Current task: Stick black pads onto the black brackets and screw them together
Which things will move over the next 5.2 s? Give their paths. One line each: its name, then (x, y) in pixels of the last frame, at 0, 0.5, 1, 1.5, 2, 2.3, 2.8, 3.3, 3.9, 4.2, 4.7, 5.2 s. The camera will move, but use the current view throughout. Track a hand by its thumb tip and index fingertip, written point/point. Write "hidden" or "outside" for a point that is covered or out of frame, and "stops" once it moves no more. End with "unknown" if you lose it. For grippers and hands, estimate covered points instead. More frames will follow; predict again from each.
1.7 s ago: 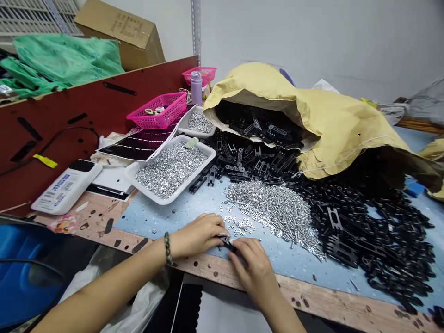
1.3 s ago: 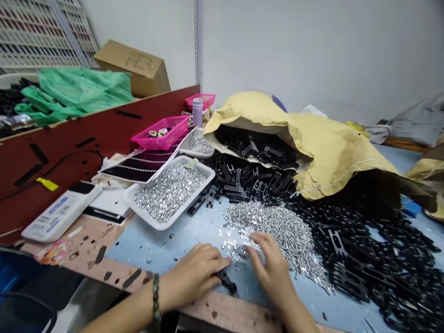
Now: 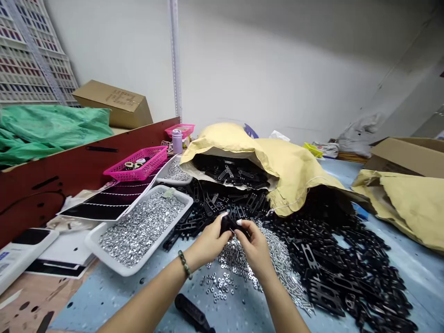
black plastic bracket: (226, 224) (225, 252) (236, 252) (229, 265) (195, 253) (198, 268) (189, 262) (195, 289) (200, 304) stops
black plastic bracket: (239, 228) (240, 250) (240, 250) (240, 250) (240, 250) (240, 250) (240, 250) (240, 250) (236, 248) (221, 242) (218, 250) (216, 242)
left hand: (230, 233)/(232, 217) (232, 255)/(226, 262) (240, 257)/(240, 260) (233, 272)/(230, 276) (203, 255)/(195, 263) (202, 271)/(200, 278) (194, 264)/(196, 266) (194, 284)/(205, 284) (223, 261)/(225, 242) (233, 242)/(231, 244) (227, 240)/(229, 247) (227, 246)/(227, 245)
right hand: (239, 230)/(237, 225) (288, 221)/(290, 222) (246, 256)/(240, 244) (234, 263)/(237, 260) (212, 280)/(213, 287) (224, 265)/(221, 263) (211, 287)/(214, 288) (210, 300)/(199, 297) (239, 256)/(234, 245) (266, 228)/(262, 226) (260, 221)/(262, 214) (231, 244)/(230, 236)

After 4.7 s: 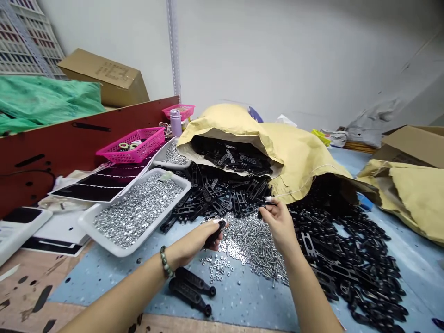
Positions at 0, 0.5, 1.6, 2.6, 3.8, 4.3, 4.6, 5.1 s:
black plastic bracket: (214, 235) (211, 228) (188, 259) (200, 279) stops
black plastic bracket: hidden hidden hidden (227, 210) (213, 235) (193, 237) (208, 260) (205, 264)
left hand: (224, 225)/(225, 232) (223, 232)/(224, 231) (187, 255)/(196, 255) (209, 242)/(213, 236) (223, 242)/(220, 237) (203, 240)/(200, 244) (210, 261)/(213, 263) (201, 259)/(209, 262)
right hand: (259, 208)/(261, 200) (227, 230)/(227, 222) (203, 265)/(198, 260) (226, 216)/(225, 211) (230, 225)/(226, 228) (221, 242)/(217, 241) (223, 268)/(216, 267) (228, 222)/(225, 215)

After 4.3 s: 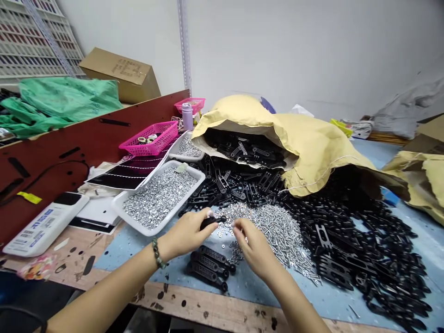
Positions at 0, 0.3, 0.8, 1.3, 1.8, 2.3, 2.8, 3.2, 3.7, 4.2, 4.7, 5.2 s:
black plastic bracket: (210, 222) (223, 244) (220, 247) (219, 249) (215, 252) stops
black plastic bracket: hidden hidden (238, 197) (239, 196) (236, 206) (242, 209) (238, 222) (216, 234) (210, 224) (209, 227) (219, 244) (218, 243)
left hand: (219, 225)/(216, 229) (225, 244)/(228, 247) (217, 242)/(224, 246) (217, 241)/(223, 244) (248, 197)/(248, 201) (253, 212)/(251, 212) (246, 226)/(239, 227) (224, 236)/(218, 238) (214, 224)/(218, 227) (213, 227)/(219, 228) (218, 241)/(227, 245) (216, 241)/(223, 242)
right hand: (236, 228)/(232, 227) (238, 251)/(231, 250) (242, 211)/(238, 204) (244, 206)/(242, 197) (273, 205)/(267, 200) (270, 206)/(263, 203) (252, 225)/(250, 231) (239, 233)/(234, 233) (232, 243)/(221, 241) (237, 243)/(226, 237) (235, 254)/(226, 249) (234, 254)/(226, 249)

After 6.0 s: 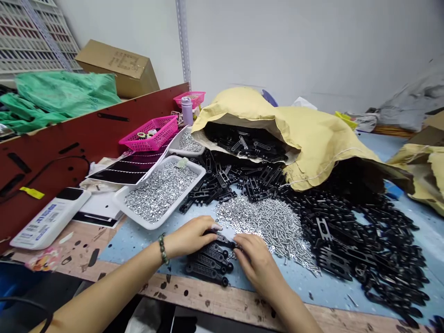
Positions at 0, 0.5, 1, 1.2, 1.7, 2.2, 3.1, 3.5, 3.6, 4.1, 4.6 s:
left hand: (217, 234)/(223, 233) (242, 229)/(248, 216) (283, 212)/(279, 211) (282, 215)/(282, 215) (263, 207)/(267, 204) (220, 243)/(221, 247) (274, 215)/(274, 219) (275, 208)/(277, 208) (261, 213)/(263, 213) (212, 249)/(211, 253) (216, 262)/(216, 271)
right hand: (240, 248)/(234, 240) (286, 221)/(285, 214) (294, 218)/(286, 215) (295, 218)/(287, 215) (288, 220)/(284, 223) (230, 237)/(228, 239) (284, 220)/(279, 218) (293, 227)/(284, 222) (288, 229)/(279, 225) (227, 256)/(224, 260) (232, 258)/(231, 255)

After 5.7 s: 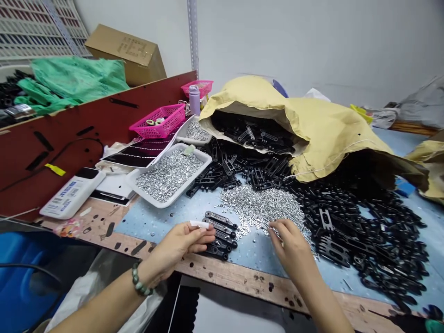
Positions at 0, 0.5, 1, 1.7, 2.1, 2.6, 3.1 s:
green electric screwdriver: hidden hidden hidden (379, 284) (338, 218) (293, 198) (291, 204)
left hand: (208, 228)/(212, 227) (213, 246)/(216, 247) (212, 249)/(216, 249) (214, 252)/(221, 249) (218, 255)/(221, 212) (219, 251)/(223, 214) (219, 250)/(222, 213)

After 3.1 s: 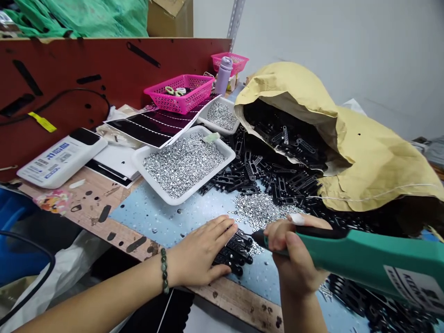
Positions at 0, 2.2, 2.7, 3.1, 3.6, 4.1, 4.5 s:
green electric screwdriver: (361, 259) hidden (373, 306) (367, 304) outside outside hidden
left hand: (229, 269)/(241, 226) (232, 271)/(239, 234) (232, 273)/(239, 231) (233, 273)/(239, 231) (231, 271)/(239, 232) (227, 272)/(241, 227) (233, 274)/(245, 255)

